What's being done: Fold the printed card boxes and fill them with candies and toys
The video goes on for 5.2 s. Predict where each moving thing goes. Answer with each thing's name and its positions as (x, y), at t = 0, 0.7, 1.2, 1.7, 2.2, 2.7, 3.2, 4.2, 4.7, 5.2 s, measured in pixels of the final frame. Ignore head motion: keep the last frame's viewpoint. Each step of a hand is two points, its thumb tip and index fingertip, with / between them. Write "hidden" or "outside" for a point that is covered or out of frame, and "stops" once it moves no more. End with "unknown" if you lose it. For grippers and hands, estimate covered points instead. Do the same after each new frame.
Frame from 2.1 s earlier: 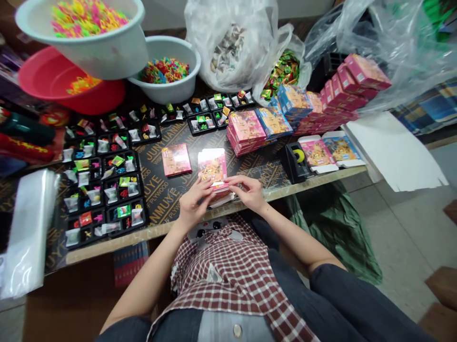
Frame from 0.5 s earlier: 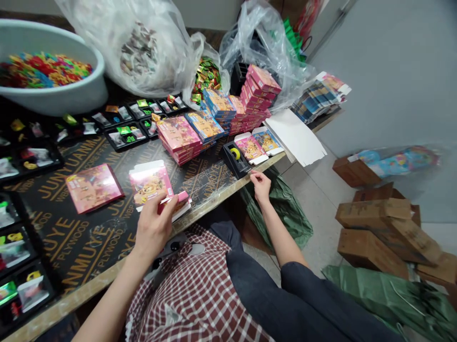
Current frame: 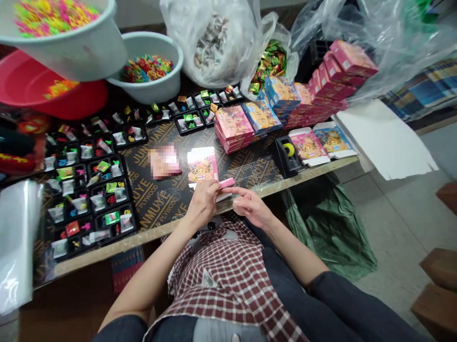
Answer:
pink printed card box: (224, 188) (222, 189) (185, 193) (177, 197) (173, 194) (173, 189) (203, 197) (220, 191) (216, 194) (215, 196)
black tray of candies and toys: (190, 123) (190, 123) (190, 123) (189, 124) (186, 135) (183, 160) (222, 195) hidden hidden hidden
left hand: (217, 192)/(225, 184) (212, 194)/(209, 183) (190, 205)/(188, 174) (190, 203)/(186, 182) (185, 198)/(178, 173) (184, 197)/(160, 173) (211, 207)/(210, 180) (207, 183)/(211, 186) (205, 189)/(205, 189) (211, 190)/(211, 194)
right hand: (232, 202)/(221, 192) (236, 194)/(234, 185) (204, 182)/(186, 174) (193, 134)/(177, 112) (188, 145)/(178, 120) (192, 171)/(169, 140) (222, 205)/(202, 175) (221, 174)/(226, 173) (228, 179)/(221, 177) (220, 184)/(223, 186)

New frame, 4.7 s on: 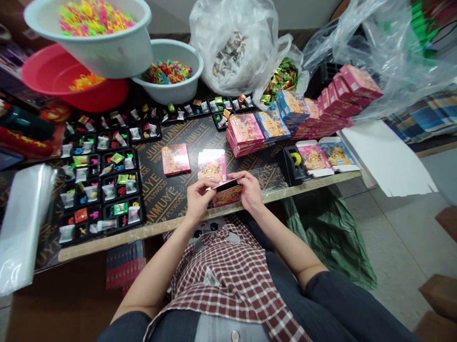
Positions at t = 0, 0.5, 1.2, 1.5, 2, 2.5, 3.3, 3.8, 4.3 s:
pink printed card box: (226, 193) (226, 194) (238, 184) (241, 184) (251, 181) (251, 180) (245, 184) (173, 155) (192, 147)
pink printed card box: (212, 165) (212, 165) (212, 165) (212, 165) (212, 165) (212, 165) (212, 165) (210, 165) (215, 184)
pink printed card box: (176, 159) (176, 159) (176, 159) (176, 159) (176, 159) (176, 159) (176, 159) (175, 170) (194, 162)
left hand: (217, 187)/(216, 186) (223, 188)/(221, 192) (231, 185)/(246, 180) (234, 191)/(253, 180) (242, 183)/(257, 177) (242, 183)/(255, 175) (250, 205)/(253, 198) (169, 159)/(161, 155) (192, 151)/(182, 145)
right hand: (238, 179)/(231, 177) (232, 183)/(234, 185) (299, 171)/(296, 167) (302, 173)/(301, 173) (306, 182)/(304, 186) (284, 184)/(277, 182) (257, 190)/(249, 197) (202, 170)/(206, 155) (209, 185)/(218, 170)

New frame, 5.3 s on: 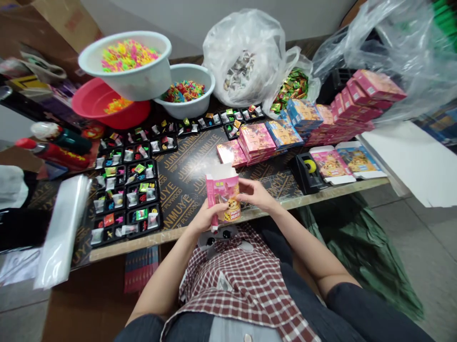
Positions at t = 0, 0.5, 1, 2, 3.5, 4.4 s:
pink printed card box: (223, 197) (235, 193) (233, 194) (238, 192) (244, 193) (216, 201)
left hand: (227, 203)/(231, 195) (222, 188)/(224, 187) (224, 187)/(224, 188) (231, 190)/(238, 184) (235, 193)/(242, 187) (209, 210)/(221, 212)
right hand: (236, 195)/(232, 179) (250, 181)/(241, 182) (244, 182)/(239, 185) (319, 180)/(321, 176) (269, 199)/(257, 196) (208, 159)/(210, 152)

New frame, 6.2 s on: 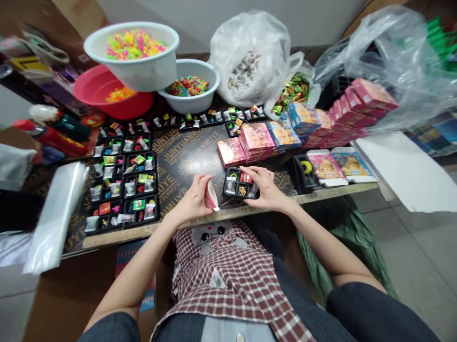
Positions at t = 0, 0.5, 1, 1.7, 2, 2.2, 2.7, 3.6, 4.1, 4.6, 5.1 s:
pink printed card box: (211, 195) (226, 197) (230, 192) (237, 193) (237, 193) (238, 193) (238, 195) (253, 184) stops
black tray of candies and toys: (241, 183) (252, 201) hidden hidden hidden hidden hidden hidden hidden hidden hidden
left hand: (210, 206)/(214, 175) (235, 210)/(238, 183) (244, 204)/(239, 174) (229, 184)/(227, 179) (228, 183)/(226, 182) (228, 185)/(227, 185) (230, 188)/(230, 189) (243, 186)/(256, 182) (241, 188)/(257, 183) (241, 188)/(255, 181) (242, 190)/(251, 186)
right hand: (246, 199)/(238, 167) (244, 211)/(236, 181) (249, 182)/(241, 179) (247, 175)/(246, 170) (247, 179)/(247, 173) (246, 182)/(246, 177) (241, 184)/(242, 184) (317, 180)/(318, 176) (320, 182)/(319, 186) (311, 188)/(306, 189) (257, 193)/(248, 189)

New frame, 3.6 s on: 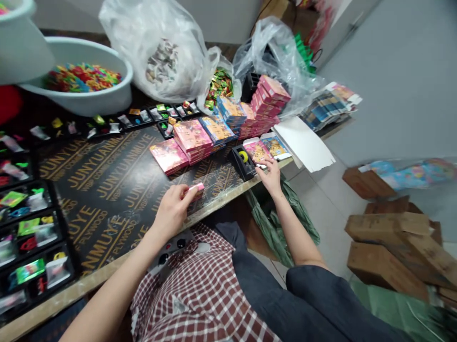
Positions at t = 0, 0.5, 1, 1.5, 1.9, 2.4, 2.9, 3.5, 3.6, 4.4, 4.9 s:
pink printed card box: (193, 192) (191, 193) (193, 193) (195, 193) (193, 191) (173, 180) (165, 152) stops
pink printed card box: (258, 151) (258, 151) (258, 151) (258, 151) (258, 151) (258, 151) (257, 141) (161, 210) (161, 208) (176, 198) (173, 200)
left hand: (185, 196)/(198, 187) (184, 197)/(200, 188) (185, 198)/(198, 186) (186, 199)/(194, 192) (192, 192)/(193, 194) (169, 190)/(182, 183) (185, 178)/(184, 167) (164, 221)/(177, 201) (168, 224)/(177, 199) (169, 200)/(169, 200) (159, 202)/(162, 195)
right hand: (253, 167)/(253, 164) (255, 169)/(256, 172) (249, 177)/(247, 178) (202, 198)/(192, 197) (202, 199)/(196, 198) (251, 163)/(254, 156) (262, 164)/(259, 149) (164, 208)/(171, 206) (166, 208)/(169, 203) (180, 199)/(182, 198) (184, 190)/(181, 187)

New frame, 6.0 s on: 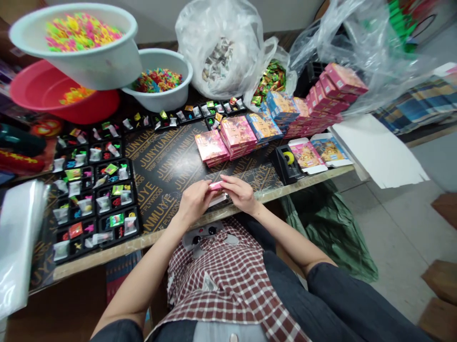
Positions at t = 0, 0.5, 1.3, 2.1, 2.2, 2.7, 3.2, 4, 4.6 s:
pink printed card box: (217, 191) (228, 187) (227, 187) (230, 188) (231, 187) (200, 192) (213, 189) (209, 192) (205, 195)
black tray of candies and toys: (119, 225) (119, 225) (119, 225) (119, 225) (119, 225) (119, 225) (119, 229) (175, 191) (231, 181)
left hand: (213, 190)/(212, 189) (221, 190)/(233, 180) (220, 188)/(231, 179) (226, 193)/(230, 188) (227, 189)/(229, 188) (211, 200)/(214, 199) (227, 191)/(217, 176) unknown
right hand: (224, 191)/(217, 186) (297, 172)/(297, 170) (302, 177)/(300, 182) (232, 193)/(226, 195) (230, 195)/(231, 199) (185, 203)/(185, 202) (129, 238)/(107, 224) (186, 205)/(162, 178) (239, 195)/(227, 169)

